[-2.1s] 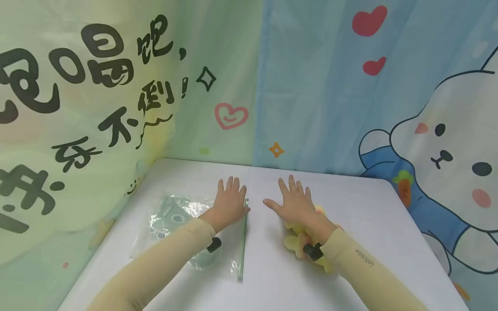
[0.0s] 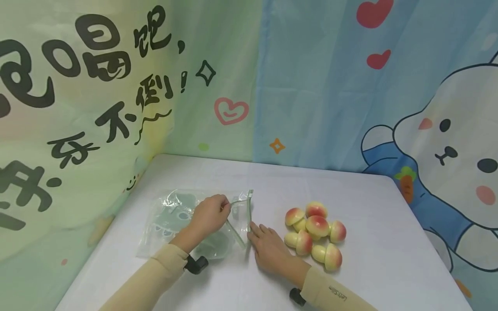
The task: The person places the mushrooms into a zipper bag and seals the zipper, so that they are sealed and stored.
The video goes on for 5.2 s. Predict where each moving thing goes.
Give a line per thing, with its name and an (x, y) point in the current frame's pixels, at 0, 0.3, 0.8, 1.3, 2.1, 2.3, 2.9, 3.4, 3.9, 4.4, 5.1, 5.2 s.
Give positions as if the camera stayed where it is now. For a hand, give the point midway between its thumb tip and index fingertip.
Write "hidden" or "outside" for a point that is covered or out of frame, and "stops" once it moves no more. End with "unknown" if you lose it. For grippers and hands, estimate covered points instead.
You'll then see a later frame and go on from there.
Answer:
yellow toy mushroom with red cap: (300, 242) (300, 242) (296, 241) (293, 241) (269, 227) (259, 225) (249, 222) stops
left hand: (236, 206) (240, 207) (243, 207) (245, 207) (247, 209) stops
right hand: (257, 238) (257, 237) (282, 230) (300, 237) (275, 224) (266, 223) (254, 219) (253, 216) (254, 218) (278, 214) (319, 217) (320, 219)

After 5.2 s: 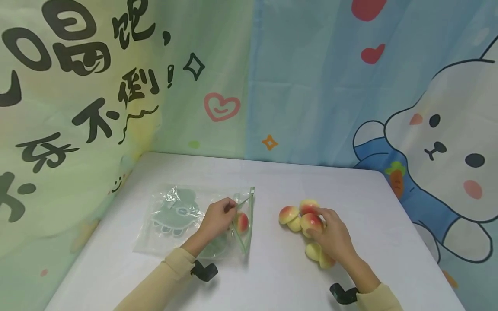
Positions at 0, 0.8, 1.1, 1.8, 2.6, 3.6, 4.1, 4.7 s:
yellow toy mushroom with red cap: (311, 225) (310, 222) (308, 217) (277, 218) (247, 220) (240, 220) (240, 226) (240, 226)
right hand: (314, 217) (312, 217) (311, 211) (283, 214) (256, 216) (246, 217) (263, 220) (319, 230)

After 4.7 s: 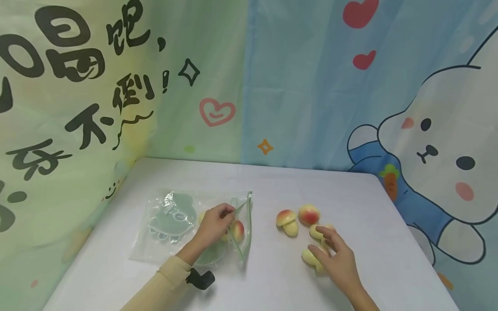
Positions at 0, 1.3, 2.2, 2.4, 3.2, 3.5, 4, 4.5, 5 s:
yellow toy mushroom with red cap: (315, 257) (313, 255) (286, 221) (275, 220) (249, 226) (245, 224) (241, 226) (236, 229) (235, 229)
right hand: (316, 233) (319, 250) (293, 218) (281, 217) (257, 223) (251, 221) (245, 220) (242, 226) (256, 222)

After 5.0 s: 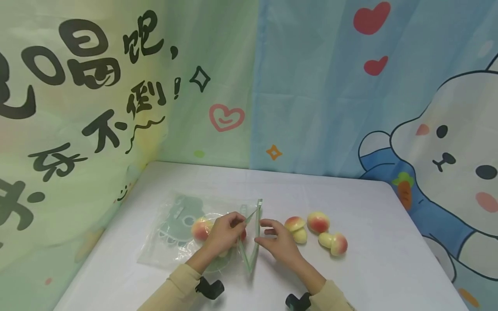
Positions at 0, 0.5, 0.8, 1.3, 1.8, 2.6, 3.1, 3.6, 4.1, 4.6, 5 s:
yellow toy mushroom with red cap: (334, 244) (334, 244) (334, 244) (331, 243) (330, 242) (307, 234) (286, 228) (265, 230) (253, 229) (246, 232) (237, 236)
right hand: (264, 228) (307, 221) (333, 219) (342, 232) (337, 236) (316, 227) (293, 225) (273, 225) (259, 225) (253, 231) (256, 230)

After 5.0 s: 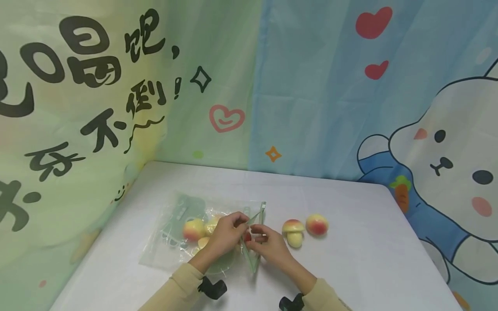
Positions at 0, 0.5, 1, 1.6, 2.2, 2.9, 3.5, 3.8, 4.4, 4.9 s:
yellow toy mushroom with red cap: (293, 232) (293, 232) (293, 232) (293, 232) (291, 232) (264, 237) (252, 235) (249, 236) (245, 241) (245, 241)
right hand: (255, 232) (276, 225) (308, 212) (300, 224) (296, 226) (270, 233) (256, 231) (253, 234) (260, 233) (296, 212)

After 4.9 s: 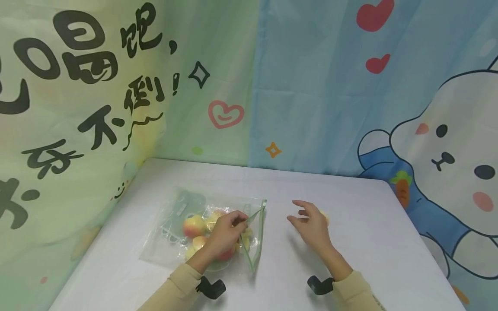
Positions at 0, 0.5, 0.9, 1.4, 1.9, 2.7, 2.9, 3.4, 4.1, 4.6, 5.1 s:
yellow toy mushroom with red cap: (324, 219) (317, 220) (317, 221) (315, 221) (286, 233) (267, 238) (266, 240) (256, 242) (247, 242) stops
right hand: (296, 208) (320, 209) (321, 214) (318, 216) (292, 229) (273, 237) (271, 239) (259, 238) (247, 236) (260, 232) (274, 210)

